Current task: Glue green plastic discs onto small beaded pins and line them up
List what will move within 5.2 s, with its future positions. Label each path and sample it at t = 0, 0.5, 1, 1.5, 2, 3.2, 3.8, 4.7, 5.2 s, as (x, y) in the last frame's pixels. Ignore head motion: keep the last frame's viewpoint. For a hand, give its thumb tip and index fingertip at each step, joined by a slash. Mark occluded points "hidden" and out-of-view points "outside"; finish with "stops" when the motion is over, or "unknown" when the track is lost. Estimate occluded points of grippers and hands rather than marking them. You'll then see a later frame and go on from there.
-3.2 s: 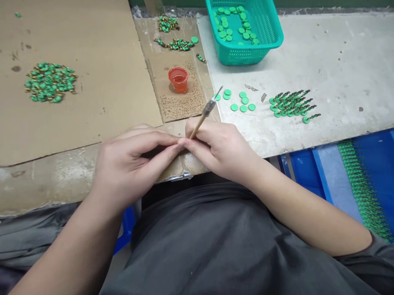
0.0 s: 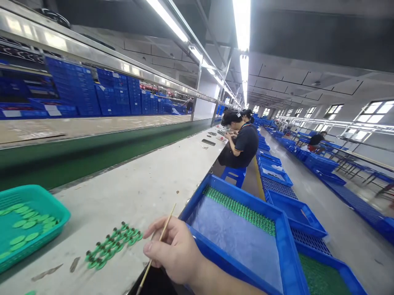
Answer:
thin wooden glue brush: (157, 247) (105, 285) outside outside outside hidden outside hidden outside

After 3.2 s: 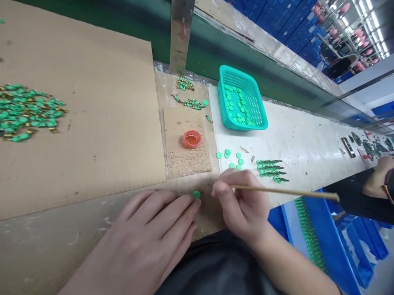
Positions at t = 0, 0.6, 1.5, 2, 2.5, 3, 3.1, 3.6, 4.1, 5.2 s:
thin wooden glue brush: (271, 190) (251, 196) (271, 128) (226, 113) (233, 113) (240, 156) (240, 157) (255, 187) (249, 189) (282, 199)
right hand: (214, 183)/(215, 194) (203, 194)/(209, 205) (215, 137)/(219, 152) (190, 125)/(202, 142) (194, 122)/(201, 139) (207, 161)/(212, 175) (207, 161)/(212, 176) (207, 191)/(214, 202) (203, 191)/(208, 204) (234, 186)/(228, 189)

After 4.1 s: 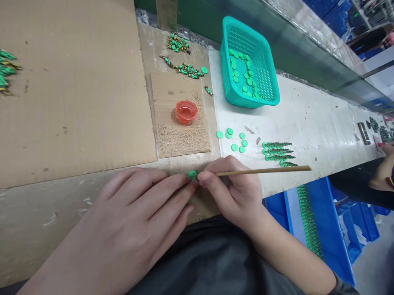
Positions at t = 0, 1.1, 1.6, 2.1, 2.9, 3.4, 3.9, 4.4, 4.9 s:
thin wooden glue brush: (252, 171) (295, 183) (246, 232) (255, 224) (275, 244) (263, 235) (270, 174) (240, 157) (248, 165)
green plastic disc: (193, 175) (192, 173) (195, 188) (194, 186) (194, 186) (194, 186) (194, 186) (197, 184) (200, 185)
green and gold beaded pin: hidden hidden hidden hidden (157, 260) (213, 227) (197, 185) (200, 183) hidden
left hand: (184, 206)/(199, 188) (187, 205)/(200, 184) (187, 206)/(204, 195) unknown
right hand: (197, 173)/(203, 187) (235, 167)/(227, 171) (215, 200)/(200, 197) (230, 200)/(211, 198) (227, 222)/(213, 234) (232, 208)/(218, 210) (257, 175)/(271, 160) (226, 178)/(223, 186) (218, 184)/(214, 196)

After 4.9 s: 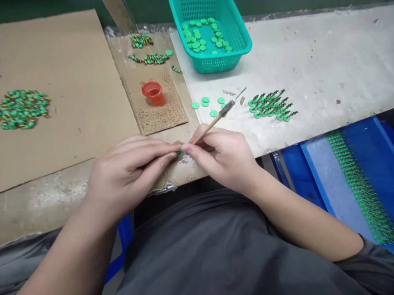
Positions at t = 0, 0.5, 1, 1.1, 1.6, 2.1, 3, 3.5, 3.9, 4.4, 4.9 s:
thin wooden glue brush: (215, 121) (203, 123) (185, 121) (215, 111) (198, 116) (204, 117) (210, 127) (192, 129) (208, 120) (251, 178) (254, 190)
green plastic disc: (180, 153) (179, 153) (178, 153) (178, 153) hidden hidden hidden hidden (174, 154) (177, 178) (178, 186)
green and gold beaded pin: hidden hidden hidden (175, 151) hidden hidden hidden hidden (172, 151) (168, 171) (171, 175)
left hand: (171, 155)/(183, 151) (172, 153)/(180, 152) (170, 151)/(178, 152) (170, 151)/(177, 150) (170, 152)/(175, 152) (169, 153)/(175, 154) (165, 153)/(175, 155) (163, 152)/(173, 156) (168, 154)/(173, 153) (170, 167)/(167, 169) (173, 170)/(171, 171)
right hand: (181, 143)/(191, 159) (172, 147)/(177, 156) (169, 144)/(179, 157) (179, 140)/(194, 154) (166, 151)/(176, 162) (169, 150)/(176, 163) (170, 151)/(177, 161) (164, 151)/(166, 159) (167, 141)/(187, 154) (184, 175)/(174, 180) (179, 183)/(173, 193)

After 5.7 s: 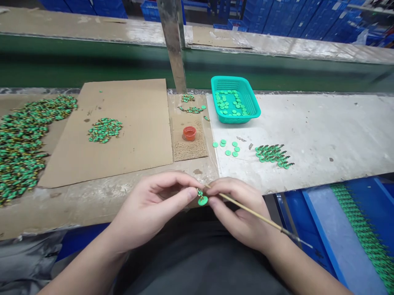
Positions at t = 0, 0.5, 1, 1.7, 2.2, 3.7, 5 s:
thin wooden glue brush: (255, 214) (254, 165) (244, 171) (226, 177) (300, 186) outside (210, 96)
green plastic disc: (203, 201) (203, 186) (205, 187) (203, 188) (205, 186) hidden hidden
green and gold beaded pin: (200, 193) (203, 183) (203, 185) (202, 186) (204, 183) hidden hidden
green plastic disc: (235, 144) (235, 144) (235, 144) (235, 144) (235, 144) hidden (185, 167)
left hand: (206, 190)/(203, 191) (199, 190)/(208, 181) (201, 186)/(204, 187) (201, 186)/(202, 190) (201, 189)/(205, 181) (233, 140)/(231, 141) (178, 186)/(190, 179)
right hand: (211, 196)/(207, 199) (224, 179)/(224, 181) (213, 185)/(213, 194) (204, 187)/(202, 194) (256, 187)/(255, 193) outside/(393, 199) (183, 98)/(199, 122)

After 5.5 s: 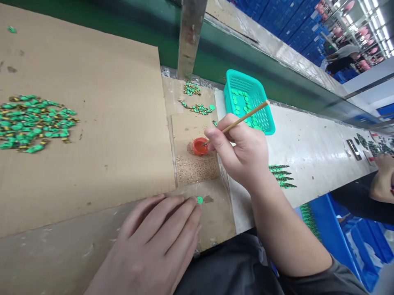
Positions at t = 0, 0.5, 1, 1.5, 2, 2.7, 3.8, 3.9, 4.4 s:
thin wooden glue brush: (236, 123) (252, 123) (241, 158) (277, 169) (259, 204) (281, 201) (269, 131) (254, 149) (232, 161)
left hand: (184, 234)/(202, 221) (183, 235)/(202, 221) (194, 233)/(200, 220) (191, 231)/(200, 218) (197, 232)/(204, 209) (197, 229)/(206, 208) (193, 229)/(201, 213) stops
right hand: (202, 125)/(214, 149) (213, 124)/(219, 148) (213, 157)/(219, 177) (225, 169)/(227, 180) (210, 199)/(217, 212) (222, 196)/(224, 203) (211, 138)/(218, 156) (204, 153)/(215, 171) (195, 166)/(207, 183)

